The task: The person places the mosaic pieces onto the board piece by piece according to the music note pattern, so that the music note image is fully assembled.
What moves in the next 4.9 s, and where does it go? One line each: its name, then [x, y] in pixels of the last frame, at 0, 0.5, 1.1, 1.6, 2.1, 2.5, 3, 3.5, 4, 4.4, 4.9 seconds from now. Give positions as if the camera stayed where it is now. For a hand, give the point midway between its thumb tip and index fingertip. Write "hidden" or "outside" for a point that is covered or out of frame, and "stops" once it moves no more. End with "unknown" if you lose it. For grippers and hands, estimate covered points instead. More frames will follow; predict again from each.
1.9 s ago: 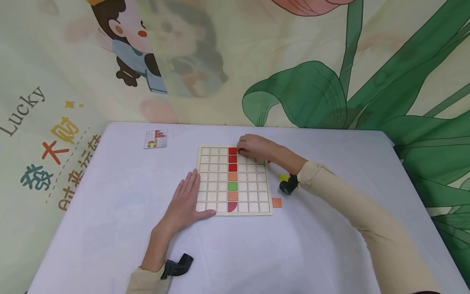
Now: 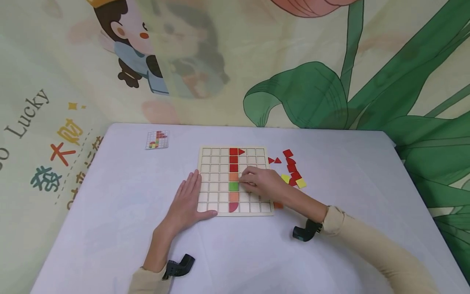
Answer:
red square tile: [288, 154] [288, 154] [288, 154] [288, 154] [287, 152] [287, 146] [246, 159] stops
right hand: [239, 184] [251, 191] [282, 160] [288, 157] [288, 155] [285, 150] [244, 160] [240, 163] [240, 164] [253, 177] [291, 175]

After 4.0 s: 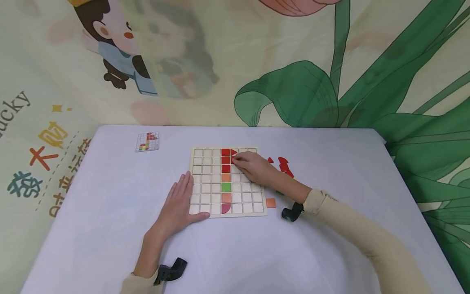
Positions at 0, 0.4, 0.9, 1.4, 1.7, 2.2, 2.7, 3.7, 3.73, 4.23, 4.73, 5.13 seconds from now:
red square tile: [284, 168] [284, 168] [284, 168] [284, 168] [283, 169] [271, 169] [235, 168] stops
right hand: [232, 165] [245, 178] [284, 175] [283, 173] [283, 175] [267, 173] [234, 173] [240, 179] [243, 180] [288, 188] [297, 193] [296, 196]

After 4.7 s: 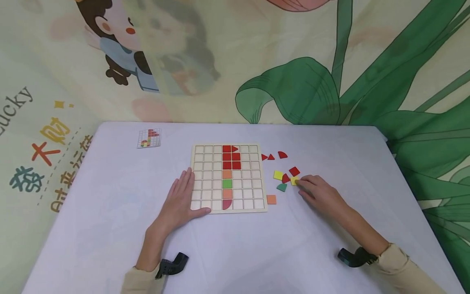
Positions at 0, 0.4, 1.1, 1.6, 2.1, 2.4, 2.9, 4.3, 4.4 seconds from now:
yellow square tile: [295, 181] [296, 186] [263, 198] [216, 206] stops
right hand: [297, 190] [297, 193] [261, 204] [218, 211] [215, 210] [222, 212] [278, 185] [277, 178] [273, 179]

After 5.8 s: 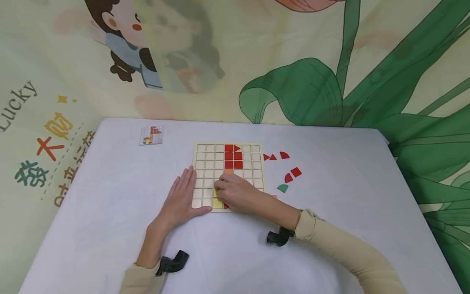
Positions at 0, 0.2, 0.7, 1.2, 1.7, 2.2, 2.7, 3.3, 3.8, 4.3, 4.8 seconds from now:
red quarter-circle tile: [289, 177] [289, 177] [288, 177] [287, 176] [282, 174] [245, 178] [227, 174] [217, 183] stops
right hand: [217, 200] [218, 200] [274, 189] [289, 183] [283, 180] [244, 181] [223, 177] [212, 185] [211, 186] [213, 186] [214, 189]

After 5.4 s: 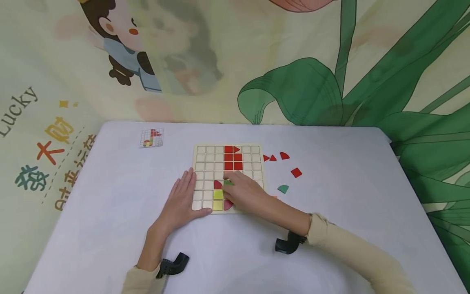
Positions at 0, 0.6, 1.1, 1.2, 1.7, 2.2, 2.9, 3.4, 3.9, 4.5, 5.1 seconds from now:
red square tile: [296, 172] [296, 172] [295, 171] [295, 172] [290, 167] [268, 146] [257, 154] [255, 156] [255, 148] [255, 148] [249, 156]
right hand: [224, 195] [293, 191] [298, 175] [298, 176] [289, 170] [268, 151] [258, 157] [255, 158] [255, 151] [255, 150] [247, 159]

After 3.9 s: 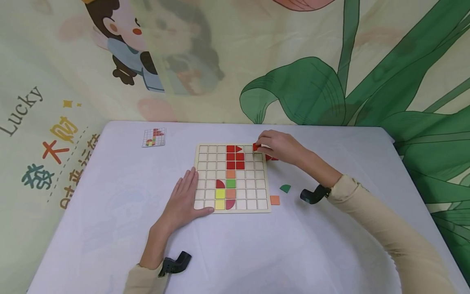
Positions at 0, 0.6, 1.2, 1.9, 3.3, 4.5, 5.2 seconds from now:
red square tile: [257, 147] [257, 147] [251, 156] [252, 157] [252, 156] [252, 165] [249, 166]
right hand: [257, 150] [257, 150] [249, 159] [250, 160] [250, 160] [250, 168] [251, 174]

